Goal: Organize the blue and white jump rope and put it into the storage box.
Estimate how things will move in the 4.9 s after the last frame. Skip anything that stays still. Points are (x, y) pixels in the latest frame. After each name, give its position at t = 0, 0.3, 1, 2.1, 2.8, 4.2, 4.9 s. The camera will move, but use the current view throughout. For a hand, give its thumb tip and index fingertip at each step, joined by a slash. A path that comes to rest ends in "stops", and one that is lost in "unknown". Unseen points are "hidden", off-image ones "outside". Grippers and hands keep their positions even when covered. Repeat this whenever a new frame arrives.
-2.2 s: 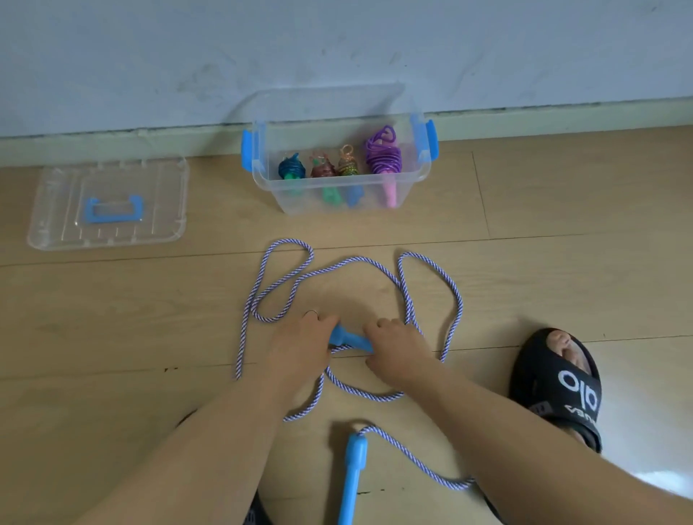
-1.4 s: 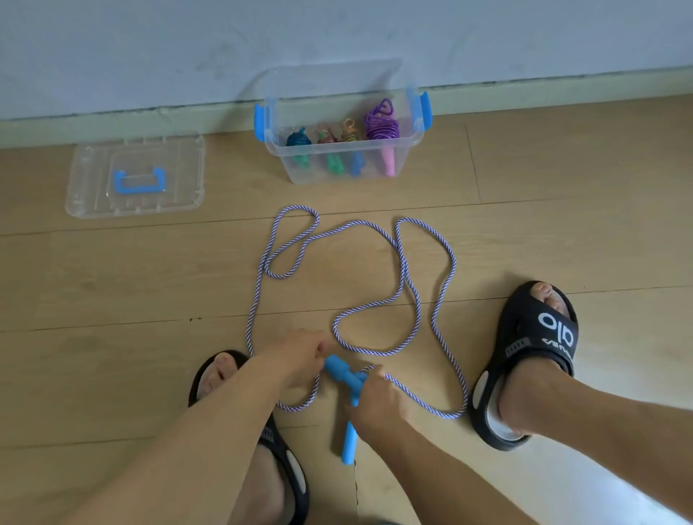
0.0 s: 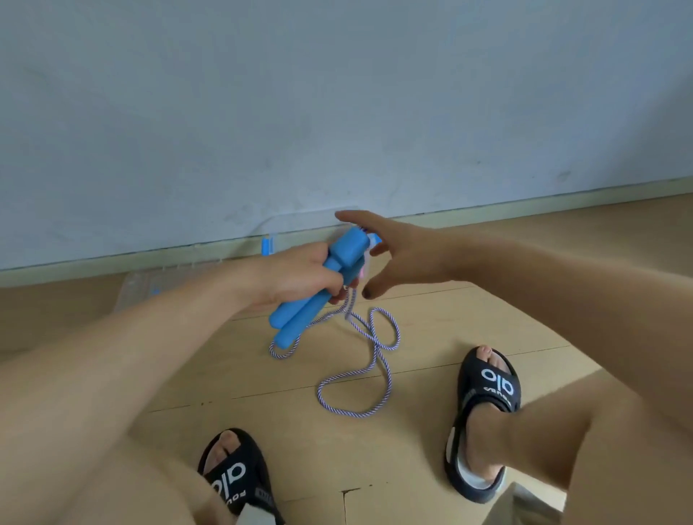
blue and white jump rope with blue handles: (340, 263) (330, 258) (314, 244) (313, 237) (310, 230) (290, 200) (327, 259)
left hand: (336, 287)/(355, 281) (336, 286)/(347, 272) (312, 272)/(314, 259) (313, 265)/(306, 265) (302, 257)/(293, 265) (294, 233)/(271, 239) (296, 260)/(295, 251)
right hand: (368, 291)/(338, 215) (358, 270)/(325, 237) (339, 256)/(340, 255) (324, 218)/(348, 240) (339, 212)/(355, 236) (348, 184)/(358, 208) (321, 230)/(343, 240)

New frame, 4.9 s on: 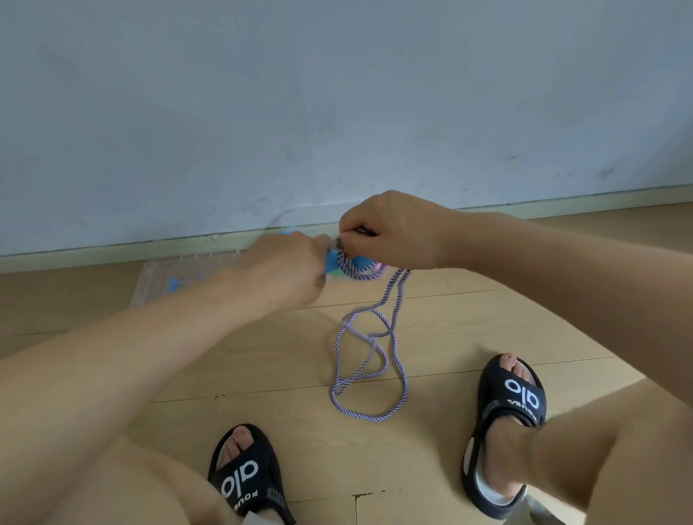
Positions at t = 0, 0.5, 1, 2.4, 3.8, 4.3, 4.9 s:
blue and white jump rope with blue handles: (352, 264) (379, 267) (369, 210) (334, 261) (325, 264) (364, 285) (302, 208)
left hand: (318, 263)/(316, 253) (365, 280)/(356, 279) (364, 239)/(344, 244) (306, 291)/(288, 278) (297, 278)/(296, 273) (328, 292)/(326, 290) (296, 253)/(280, 242)
right hand: (348, 235)/(372, 246) (351, 236)/(368, 247) (366, 244)/(371, 263) (354, 296)/(355, 280) (336, 248)/(369, 256) (331, 249)/(372, 253) (353, 248)/(353, 280)

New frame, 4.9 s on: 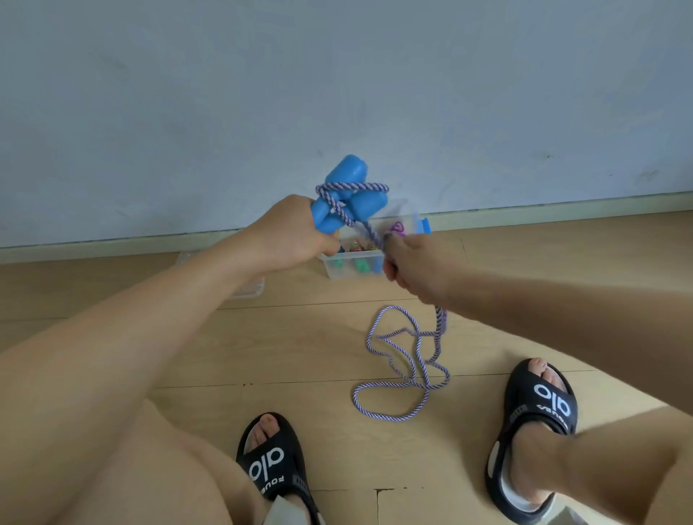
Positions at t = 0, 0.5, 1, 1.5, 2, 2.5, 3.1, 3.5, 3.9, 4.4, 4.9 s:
blue and white jump rope with blue handles: (340, 202) (359, 263) (398, 268) (354, 219) (352, 231) (350, 225) (410, 265) (353, 210) (371, 284) (409, 259) (354, 248)
left hand: (332, 247)/(318, 236) (330, 267)/(331, 264) (384, 290)/(369, 283) (357, 243)/(328, 246) (338, 243)/(315, 239) (337, 250)/(318, 253) (379, 274)/(363, 268) (342, 240)/(314, 238) (339, 279)/(332, 277) (394, 294)/(366, 285) (330, 261)/(324, 247)
right hand: (388, 243)/(387, 275) (349, 232)/(396, 242) (366, 212)/(418, 224) (395, 248)/(408, 252) (353, 280)/(386, 302) (358, 242)/(397, 267) (376, 187)/(438, 195) (365, 252)/(383, 282) (344, 247)/(396, 259) (403, 256)/(407, 267) (342, 287)/(389, 311)

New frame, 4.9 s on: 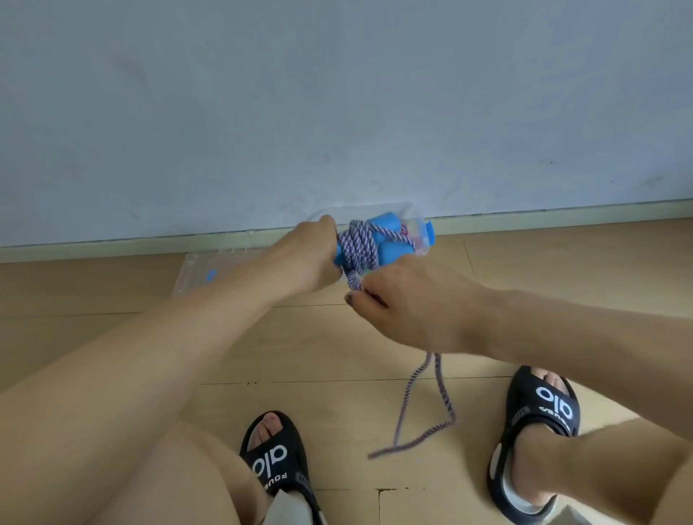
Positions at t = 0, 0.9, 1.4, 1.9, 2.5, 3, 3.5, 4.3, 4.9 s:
blue and white jump rope with blue handles: (361, 246) (355, 209) (392, 288) (337, 215) (412, 290) (362, 222) (370, 219) stops
left hand: (337, 259)/(331, 246) (365, 248)/(332, 211) (374, 287)/(387, 273) (336, 254)/(327, 245) (385, 298)/(389, 296) (360, 268)/(349, 255) (373, 254)/(356, 209) (395, 225)/(365, 218) (392, 219)/(366, 212)
right hand: (350, 282)/(394, 305) (386, 248)/(397, 279) (353, 211)/(413, 223) (392, 250)/(415, 284) (390, 204)/(442, 222) (406, 227)/(406, 261) (389, 215)/(398, 247) (392, 213)/(399, 248) (416, 219)/(419, 209)

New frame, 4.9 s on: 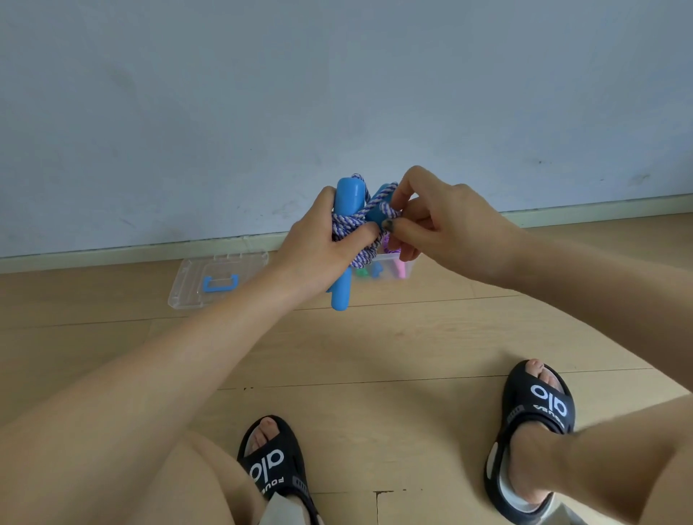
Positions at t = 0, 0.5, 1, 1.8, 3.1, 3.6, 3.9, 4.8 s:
blue and white jump rope with blue handles: (355, 225) (358, 232) (365, 228) (353, 213) (354, 211) (351, 207) (352, 208) (356, 213)
left hand: (376, 222)/(352, 215) (372, 213)/(355, 216) (371, 199)/(363, 206) (369, 207)/(358, 201) (398, 226)/(346, 191) (388, 212)/(342, 193) (391, 213)/(342, 192) (381, 220)/(350, 182)
right hand: (400, 221)/(402, 212) (399, 211)/(406, 215) (392, 205)/(395, 198) (390, 198)/(388, 190) (390, 204)/(388, 197) (390, 198)/(378, 196) (386, 189)/(379, 200) (383, 222)/(384, 219)

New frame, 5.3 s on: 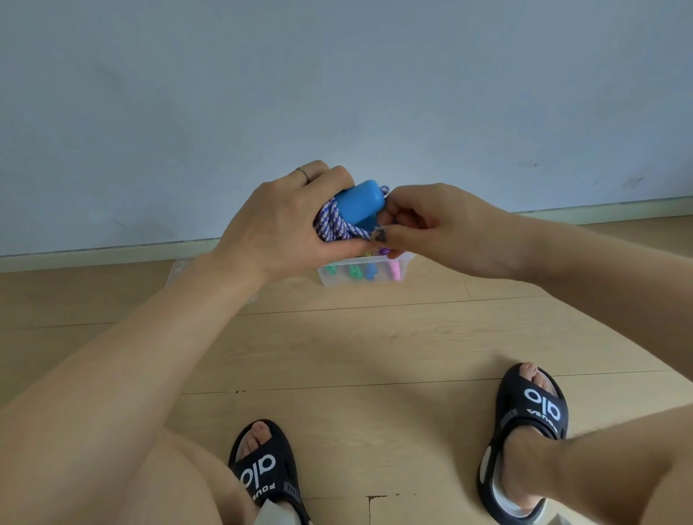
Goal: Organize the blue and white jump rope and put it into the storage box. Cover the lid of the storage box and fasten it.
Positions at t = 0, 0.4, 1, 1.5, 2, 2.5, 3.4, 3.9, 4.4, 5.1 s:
blue and white jump rope with blue handles: (340, 220) (339, 207) (341, 232) (344, 236) (342, 247) (343, 243) (352, 207) (347, 227) (331, 243) (331, 233)
clear plastic lid with blue handle: (179, 270) (179, 270) (179, 270) (179, 270) (179, 270) (179, 270) (179, 270) (179, 270) (179, 270) (245, 265)
left hand: (373, 239)/(346, 196) (364, 218)/(341, 186) (365, 220)/(354, 218) (368, 220)/(348, 225) (373, 208)/(339, 232) (361, 194)/(344, 228) (338, 189)/(358, 198) (339, 215)/(345, 231) (292, 235)/(292, 236) (288, 302)/(284, 304)
right hand: (382, 230)/(393, 237) (400, 208)/(401, 222) (403, 201)/(398, 198) (411, 201)/(391, 203) (388, 210)/(383, 217) (397, 199)/(383, 202) (347, 204)/(351, 212) (346, 226)/(354, 232) (342, 237)/(344, 229) (311, 246)/(307, 243)

